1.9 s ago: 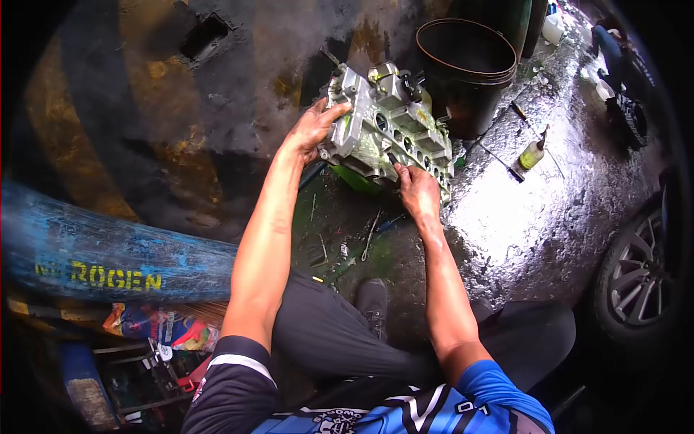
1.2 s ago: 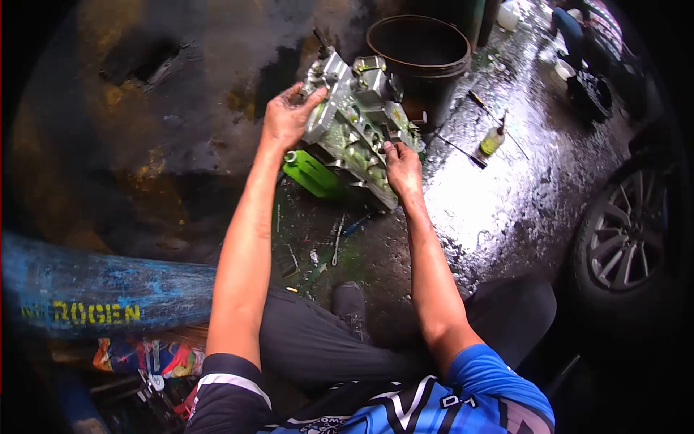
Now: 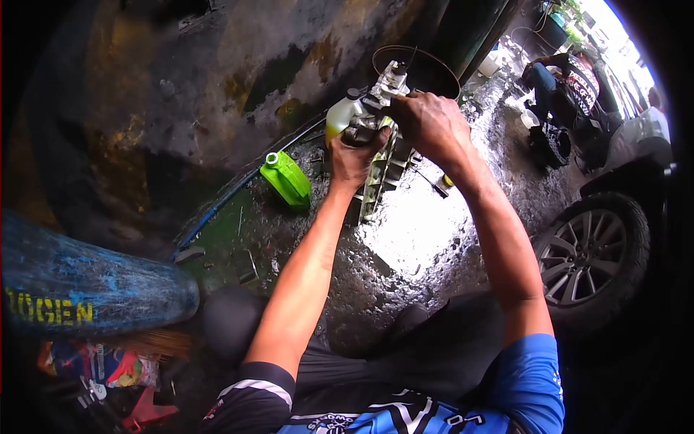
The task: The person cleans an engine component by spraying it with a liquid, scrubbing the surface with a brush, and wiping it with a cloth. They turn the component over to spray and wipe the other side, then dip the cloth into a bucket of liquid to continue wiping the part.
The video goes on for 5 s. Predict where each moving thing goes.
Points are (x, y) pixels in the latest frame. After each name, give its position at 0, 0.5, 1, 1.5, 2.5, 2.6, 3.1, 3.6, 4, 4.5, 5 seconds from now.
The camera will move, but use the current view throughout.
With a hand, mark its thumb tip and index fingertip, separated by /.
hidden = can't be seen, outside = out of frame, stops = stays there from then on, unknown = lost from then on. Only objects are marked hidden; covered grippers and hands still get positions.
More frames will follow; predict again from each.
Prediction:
silver engine valve cover: (380, 146) (386, 146) (398, 143) (401, 146) (412, 146) (407, 145) (394, 143) (397, 143) (397, 144) (393, 142) (390, 137)
small scrub brush: (388, 107) (391, 110) (414, 97) (419, 86) (461, 128) (448, 161) (408, 146) (412, 141) (420, 150) (422, 153) (417, 103)
left hand: (388, 136)/(383, 133) (387, 132)/(378, 123) (396, 127)/(379, 109) (399, 132)/(386, 110) (420, 108)/(389, 84) (409, 101)/(376, 86) (388, 99)/(358, 83) (390, 100)/(359, 84) (394, 99)/(361, 84) (396, 101)/(362, 91) (386, 98)/(354, 90)
right hand: (400, 119)/(402, 114) (402, 116)/(406, 115) (419, 98)/(426, 98) (428, 91)/(431, 91) (464, 137)/(467, 138) (450, 156)/(450, 162) (413, 150)/(408, 155) (416, 142)/(412, 147) (421, 153)/(420, 162) (424, 155)/(426, 158) (429, 104)/(431, 103)

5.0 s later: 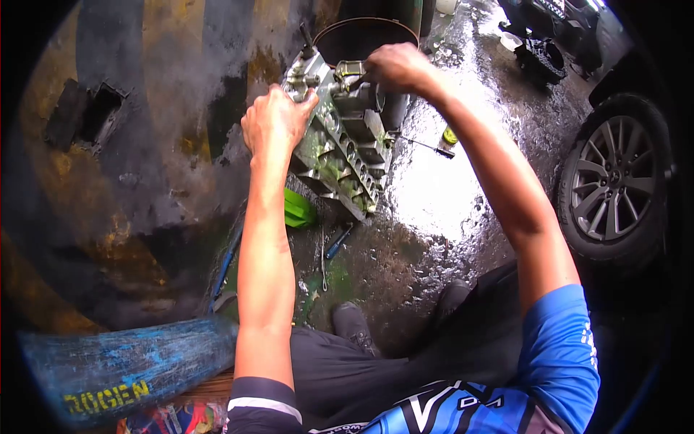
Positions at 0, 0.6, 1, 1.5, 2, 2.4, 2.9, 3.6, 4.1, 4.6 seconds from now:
silver engine valve cover: (339, 133) (347, 133) (353, 136) (352, 139) (342, 146) (342, 146) (339, 147) (322, 155) (318, 156) (325, 155)
small scrub brush: (361, 79) (383, 83) (391, 146) (390, 157) (382, 159) (391, 149) (390, 153) (390, 162) (393, 168) (396, 176)
left hand: (313, 95)/(280, 103) (324, 89)/(289, 91) (318, 92)/(282, 90) (307, 93)/(273, 95) (291, 99)/(268, 106) (293, 101)/(269, 108) (287, 104)/(265, 111) (262, 109)/(254, 113) (259, 110)/(248, 115) (273, 104)/(259, 113)
right hand: (374, 74)/(377, 71) (402, 87)/(402, 84) (392, 145)/(392, 153) (394, 154)/(390, 168) (381, 157)/(380, 169) (392, 147)/(386, 162) (388, 152)/(385, 166) (392, 159)/(388, 171) (396, 166)/(393, 175) (394, 170)/(390, 180)

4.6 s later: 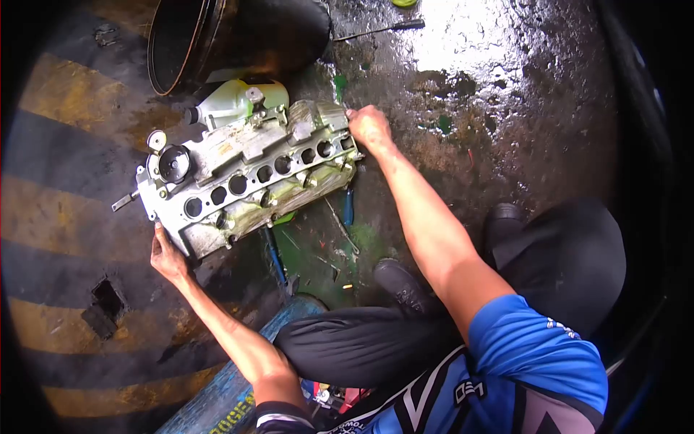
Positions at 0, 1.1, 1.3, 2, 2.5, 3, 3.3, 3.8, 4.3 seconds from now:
silver engine valve cover: (245, 176) (245, 177) (245, 177) (247, 176) (242, 175) (240, 164) (237, 197) (234, 229) (243, 237)
small scrub brush: (348, 114) (315, 117) (317, 110) (357, 129) (361, 100) (363, 106) (344, 138) (346, 128) (328, 171)
left hand: (156, 225)/(163, 224) (159, 225)/(163, 225) (159, 227)/(164, 225) (159, 228)/(166, 223) (136, 220)/(156, 217) (123, 152)/(124, 181) (116, 195)/(119, 210) (135, 255)/(133, 249) (155, 290)/(166, 279)
right hand: (338, 114)/(345, 123) (319, 118)/(329, 132) (322, 111)/(333, 121) (361, 127)/(370, 131) (366, 107)/(368, 108) (366, 115)/(370, 105) (348, 145)/(350, 141) (353, 146)/(358, 139) (337, 172)/(357, 168)

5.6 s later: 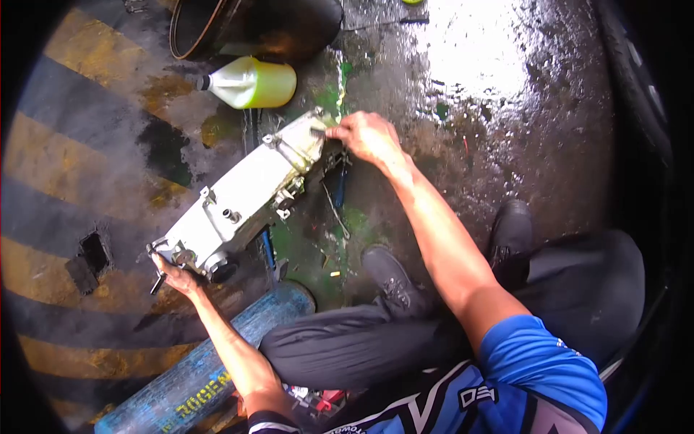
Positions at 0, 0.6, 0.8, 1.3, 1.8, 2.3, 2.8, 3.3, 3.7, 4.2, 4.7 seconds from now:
small scrub brush: (323, 132) (333, 117) (330, 122) (320, 133) (341, 124) (357, 131) (348, 143) (341, 155) (336, 147) stops
left hand: (159, 260)/(159, 248) (175, 263)/(153, 257) (175, 263)/(155, 260) (170, 262)/(153, 257) (156, 254)/(161, 244) (157, 241)/(176, 247) (159, 238)/(174, 244) (158, 244)/(170, 244) (160, 245)/(167, 243) (158, 243)/(166, 241) (159, 242)/(175, 247)
right hand: (331, 133)/(346, 135) (337, 116)/(354, 123) (338, 122)/(346, 124) (329, 133)/(344, 138) (348, 123)/(358, 132) (360, 143)/(361, 143) (360, 144)/(361, 142) (350, 145)/(357, 144) (342, 151)/(349, 148) (343, 147)/(351, 145) (347, 145)/(349, 143)

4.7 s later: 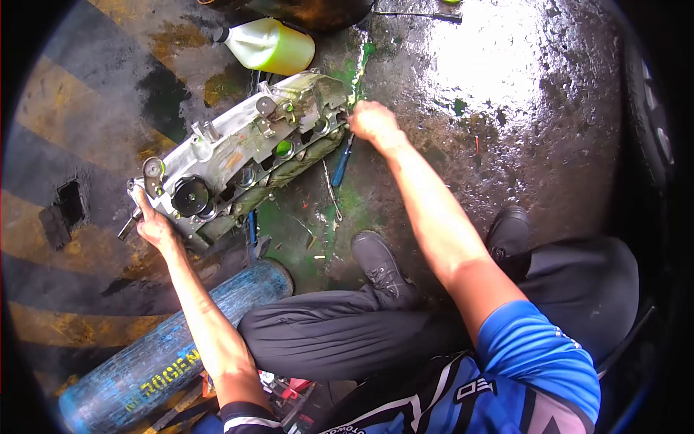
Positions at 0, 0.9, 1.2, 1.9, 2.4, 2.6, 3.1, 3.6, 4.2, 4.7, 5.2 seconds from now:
silver engine valve cover: (244, 156) (241, 156) (241, 156) (241, 159) (239, 158) (238, 158) (236, 159) (233, 161) (227, 166) (229, 167) (238, 155)
small scrub brush: (350, 115) (356, 122) (352, 123) (356, 115) (340, 114) (337, 115) (352, 111) (322, 118) (315, 121) (316, 135) (319, 135)
left hand: (140, 190)/(157, 201) (139, 186)/(156, 198) (139, 185)/(157, 200) (138, 183)/(158, 199) (140, 183)/(158, 203) (140, 182)/(160, 197) (138, 179)/(152, 201) (140, 179)/(152, 198) (138, 176)/(151, 200) (136, 178)/(150, 197) (154, 197)/(142, 173)
right hand: (360, 118)/(361, 118) (360, 123)/(367, 128) (354, 116)/(349, 127) (361, 111)/(357, 115) (338, 114)/(342, 122) (335, 117)/(342, 122) (361, 112)/(372, 111) (322, 119)/(339, 121) (312, 123)/(333, 120) (311, 137)/(329, 131) (320, 139)/(321, 138)

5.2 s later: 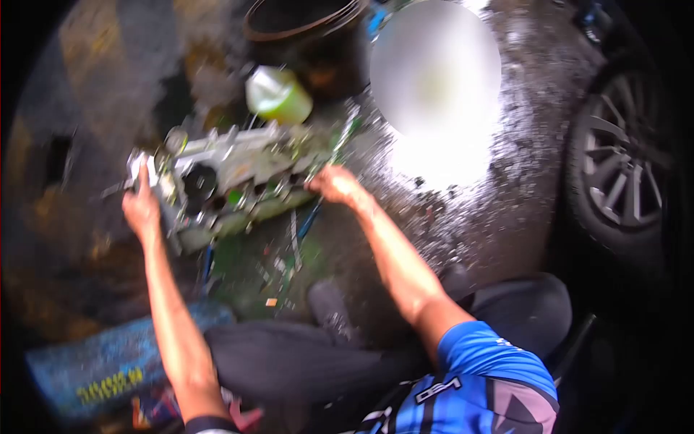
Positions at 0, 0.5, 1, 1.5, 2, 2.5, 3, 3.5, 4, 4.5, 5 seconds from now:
silver engine valve cover: (233, 182) (230, 186) (227, 184) (223, 187) (220, 188) (223, 189) (224, 190) (225, 187) (225, 186) (217, 186) (214, 188)
small scrub brush: (310, 183) (306, 190) (308, 182) (275, 190) (269, 189) (279, 191) (264, 194) (259, 189) (272, 197) (245, 202) (219, 198)
left hand: (142, 192)/(142, 162) (142, 158)/(138, 182) (151, 152)/(143, 181) (148, 154)/(141, 179) (148, 155)/(144, 178) (149, 154)/(143, 179) (149, 152)/(140, 182) (150, 151)/(139, 176) stops
right hand: (311, 187)/(311, 187) (306, 181)/(308, 187) (305, 182)/(314, 184) (284, 188)/(293, 187) (276, 192)/(280, 192) (284, 201)/(292, 199) (279, 203)/(281, 204) (268, 194)/(271, 192) (276, 193)/(271, 196) (256, 203)/(263, 200) (232, 204)/(237, 201)

